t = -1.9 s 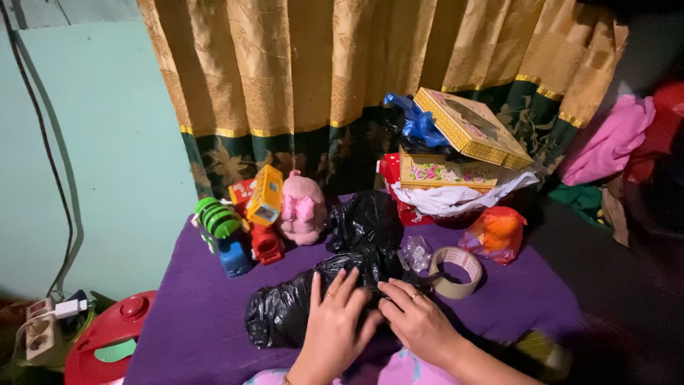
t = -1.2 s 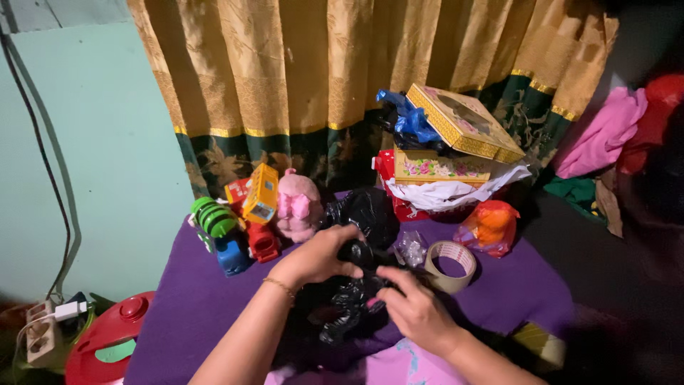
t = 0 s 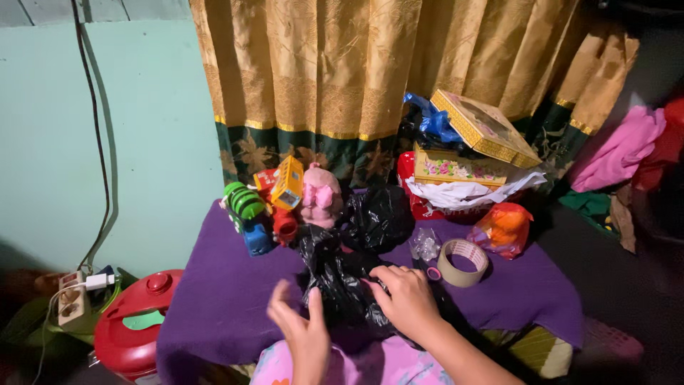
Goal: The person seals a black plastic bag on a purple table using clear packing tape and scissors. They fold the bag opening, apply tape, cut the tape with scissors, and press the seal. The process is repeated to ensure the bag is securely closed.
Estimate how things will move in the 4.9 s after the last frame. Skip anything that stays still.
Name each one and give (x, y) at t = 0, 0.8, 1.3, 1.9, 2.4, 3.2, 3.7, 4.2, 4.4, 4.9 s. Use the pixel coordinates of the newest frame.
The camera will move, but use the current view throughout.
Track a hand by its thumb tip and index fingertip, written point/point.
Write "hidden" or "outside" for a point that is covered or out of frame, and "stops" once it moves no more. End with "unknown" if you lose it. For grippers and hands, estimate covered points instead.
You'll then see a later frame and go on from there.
black plastic bag package: (344, 289) (362, 291) (348, 304) (336, 302) (323, 306) (339, 307) (339, 300) (329, 299) (321, 294) (345, 282)
left hand: (314, 291)/(285, 282) (360, 324)/(353, 289) (346, 277)/(343, 276) (316, 291)/(309, 268) (295, 257)/(296, 255) (321, 283)/(314, 282) (323, 278)/(314, 275) (294, 273)/(293, 259) (281, 265)/(281, 253) (343, 300)/(324, 285)
right hand: (372, 285)/(374, 277) (375, 326)/(376, 312) (375, 297)/(377, 290) (370, 296)/(374, 291) (366, 309)/(374, 297) (367, 293)/(374, 288) (368, 292)/(376, 288) (365, 298)/(374, 291) (368, 295)/(376, 288) (371, 291)/(377, 285)

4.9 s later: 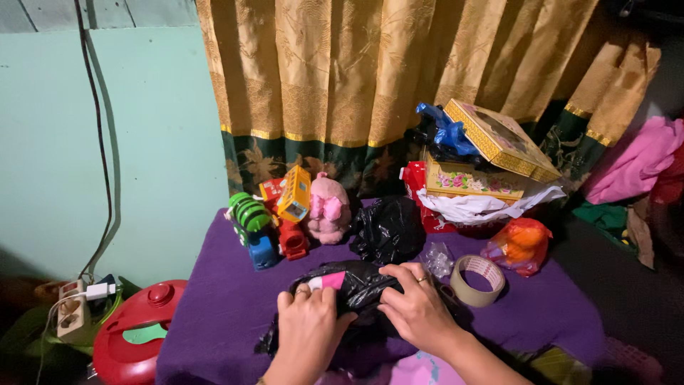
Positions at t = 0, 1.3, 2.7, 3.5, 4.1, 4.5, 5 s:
black plastic bag package: (355, 299) (340, 295) (348, 313) (367, 309) (377, 318) (388, 311) (399, 301)
left hand: (353, 318)/(332, 302) (329, 343)/(320, 321) (326, 303)/(324, 281) (371, 297)/(370, 277) (360, 287)/(365, 280) (357, 281)/(359, 273) (356, 272)/(358, 263)
right hand: (382, 310)/(389, 303) (380, 312)/(385, 301) (383, 302)/(376, 286) (385, 290)/(387, 287) (389, 278)/(384, 274) (479, 271)/(480, 263) (488, 285)/(487, 280)

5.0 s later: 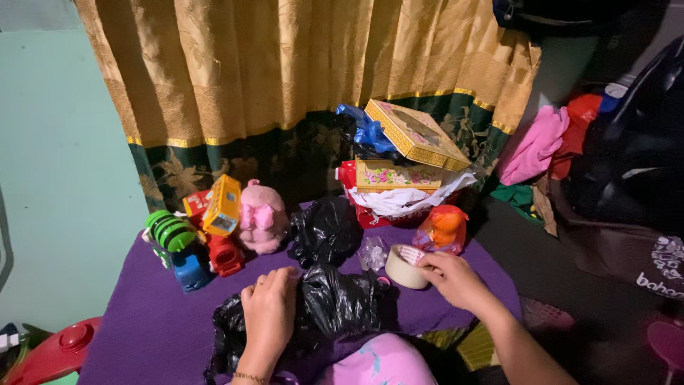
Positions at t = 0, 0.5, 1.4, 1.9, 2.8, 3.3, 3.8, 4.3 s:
black plastic bag package: (318, 308) (309, 300) (238, 327) stops
roll of clear packing tape: (408, 266) (410, 249) (326, 299) (315, 316) (322, 333) (324, 330) (314, 330) (324, 328)
left hand: (293, 281)/(294, 273) (293, 261)/(291, 259) (300, 320)/(300, 282) (277, 314)/(286, 281) (331, 347)/(295, 293) (330, 348)/(293, 293) (264, 326)/(292, 298) (302, 335)/(291, 289)
right hand: (422, 274)/(421, 268) (434, 263)/(429, 255) (359, 298)/(356, 249) (351, 334)/(333, 289) (346, 322)/(335, 333) (361, 325)/(341, 329) (359, 324)/(337, 323) (352, 317)/(336, 319)

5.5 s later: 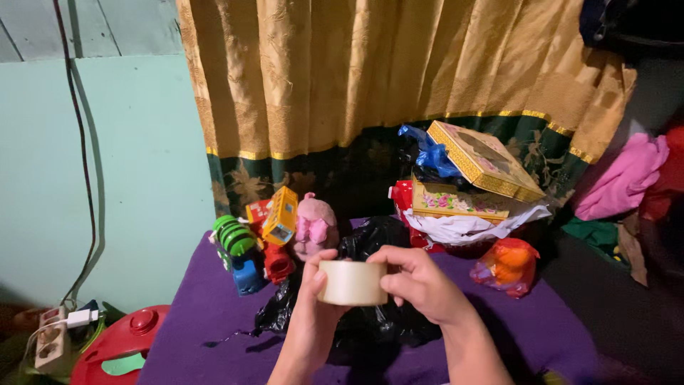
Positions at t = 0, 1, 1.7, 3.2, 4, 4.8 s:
roll of clear packing tape: (353, 282) (358, 291) (342, 295) (340, 304) (346, 302) (347, 302)
left hand: (318, 272)/(332, 254) (368, 316)/(340, 259) (360, 318)/(312, 253) (315, 296)/(327, 287) (327, 288)/(333, 288) (326, 286)/(334, 288)
right hand: (384, 281)/(367, 275) (383, 294)/(376, 287) (374, 304)/(365, 309) (345, 310)/(357, 305) (352, 304)/(362, 306) (346, 304)/(353, 306)

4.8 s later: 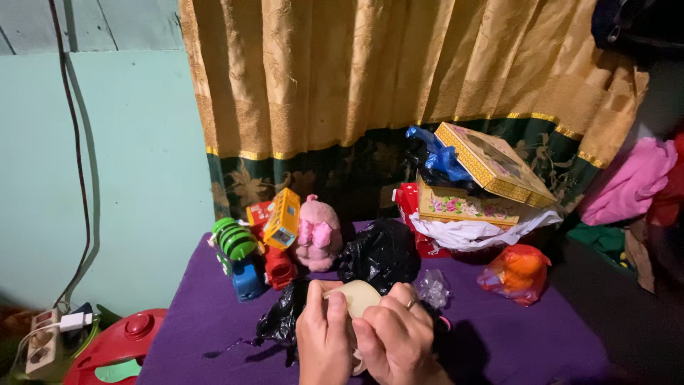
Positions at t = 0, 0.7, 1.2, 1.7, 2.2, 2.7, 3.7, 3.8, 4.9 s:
black plastic bag package: (286, 317) (286, 317) (286, 317) (286, 317) (286, 317) (286, 317) (359, 315) (357, 315) (347, 310)
roll of clear packing tape: (358, 310) (361, 326) (356, 324) (368, 318) (388, 341) outside (435, 384) (430, 381) (374, 364)
left hand: (335, 292)/(343, 294) (326, 290)/(344, 295) (319, 286)/(336, 298) (375, 338)/(341, 268) (404, 332)/(370, 285) outside/(420, 350) (360, 344)/(351, 334) (352, 352)/(347, 328) (337, 310)/(332, 305)
right hand: (358, 314)/(365, 316) (384, 325)/(384, 312) (370, 305)/(376, 301) (384, 293)/(387, 285) (408, 290)/(411, 281) (439, 367)/(436, 348) (449, 364)/(453, 361) (440, 359)/(444, 357) (381, 354)/(388, 352)

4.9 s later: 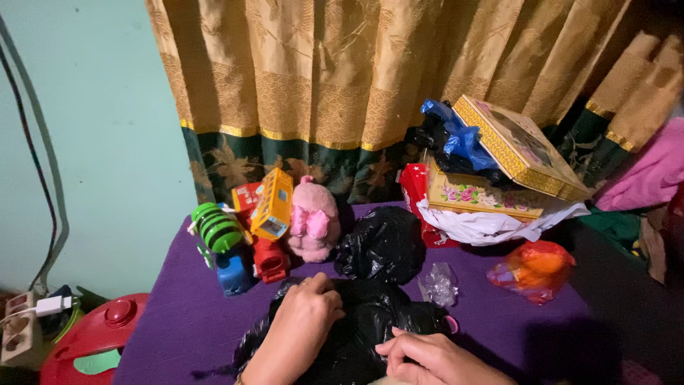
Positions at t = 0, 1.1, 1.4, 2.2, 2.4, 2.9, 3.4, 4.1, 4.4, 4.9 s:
black plastic bag package: (358, 326) (350, 326) (356, 336) (394, 340) (393, 341) (396, 349) (367, 379) (354, 382) (367, 374) (369, 376)
roll of clear packing tape: (387, 382) (391, 371) (365, 353) (361, 328) (359, 332) (363, 326) (357, 334) (396, 364) (399, 308) (372, 304)
left hand: (343, 317)/(337, 311) (324, 317)/(319, 307) (323, 318)/(319, 307) (331, 320)/(327, 314) (330, 315)/(323, 314) (334, 322)/(330, 316) (326, 315)/(325, 316) (325, 325)/(322, 331) (331, 327)/(323, 310) (337, 328)/(333, 314)
right hand: (395, 371)/(402, 367) (390, 335)/(389, 336) (351, 311)/(359, 309) (346, 308)/(340, 307) (355, 323)/(341, 319) (353, 310)/(347, 300) (346, 332)/(360, 292) (410, 340)/(391, 304) (422, 287)/(395, 265) (379, 281)/(363, 265)

